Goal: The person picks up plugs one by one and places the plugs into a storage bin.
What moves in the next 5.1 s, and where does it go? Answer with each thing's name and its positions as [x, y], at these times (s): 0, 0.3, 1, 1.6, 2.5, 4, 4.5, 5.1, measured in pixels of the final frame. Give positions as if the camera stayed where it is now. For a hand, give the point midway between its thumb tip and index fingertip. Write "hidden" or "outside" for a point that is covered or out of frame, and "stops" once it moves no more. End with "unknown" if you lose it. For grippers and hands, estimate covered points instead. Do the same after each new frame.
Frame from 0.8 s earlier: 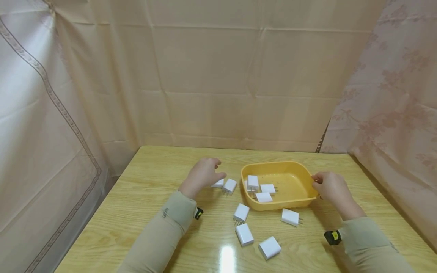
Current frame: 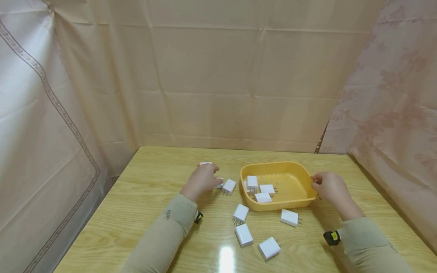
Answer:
white plug adapter: [218, 183] [218, 183] [220, 182] [219, 182] [219, 182] [223, 174] [225, 174] [236, 174]
left hand: [221, 174] [220, 177] [221, 180] [220, 182] [220, 183] [225, 175] [227, 175] [238, 175]

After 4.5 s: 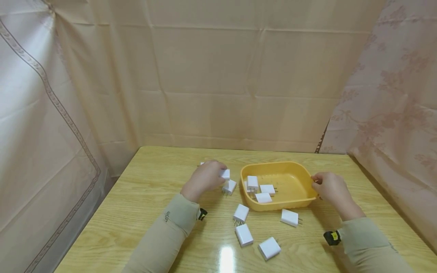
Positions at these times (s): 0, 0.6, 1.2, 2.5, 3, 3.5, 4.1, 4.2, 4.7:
white plug adapter: [225, 174] [236, 174] [247, 175] [265, 182] [267, 184] [268, 187] stops
left hand: [227, 175] [238, 175] [249, 176] [265, 183] [267, 186] [266, 185] [268, 184] [268, 184] [265, 182]

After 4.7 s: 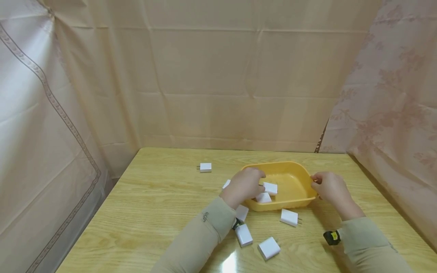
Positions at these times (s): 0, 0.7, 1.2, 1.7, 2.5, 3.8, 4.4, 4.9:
left hand: [264, 182] [252, 176] [241, 172] [239, 172] [239, 176] [232, 187] stops

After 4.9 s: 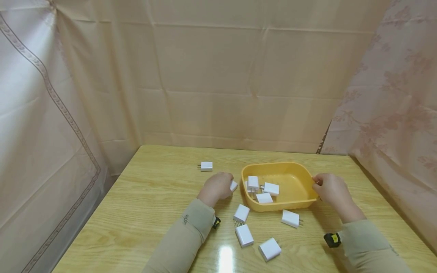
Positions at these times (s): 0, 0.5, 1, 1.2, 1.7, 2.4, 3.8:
white plug adapter: [234, 186] [233, 185] [232, 181] [232, 178] [234, 174] [231, 171] hidden
left hand: [233, 187] [232, 185] [233, 180] [233, 179] [234, 176] [231, 170] unknown

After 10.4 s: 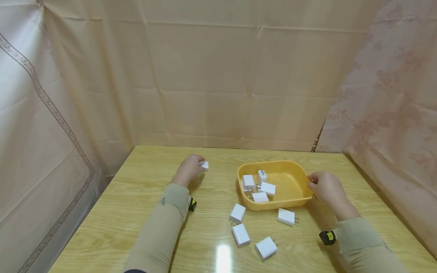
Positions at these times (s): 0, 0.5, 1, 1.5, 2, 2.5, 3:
white plug adapter: [205, 165] [205, 166] [206, 167] [206, 167] [206, 166] [209, 162] [213, 159]

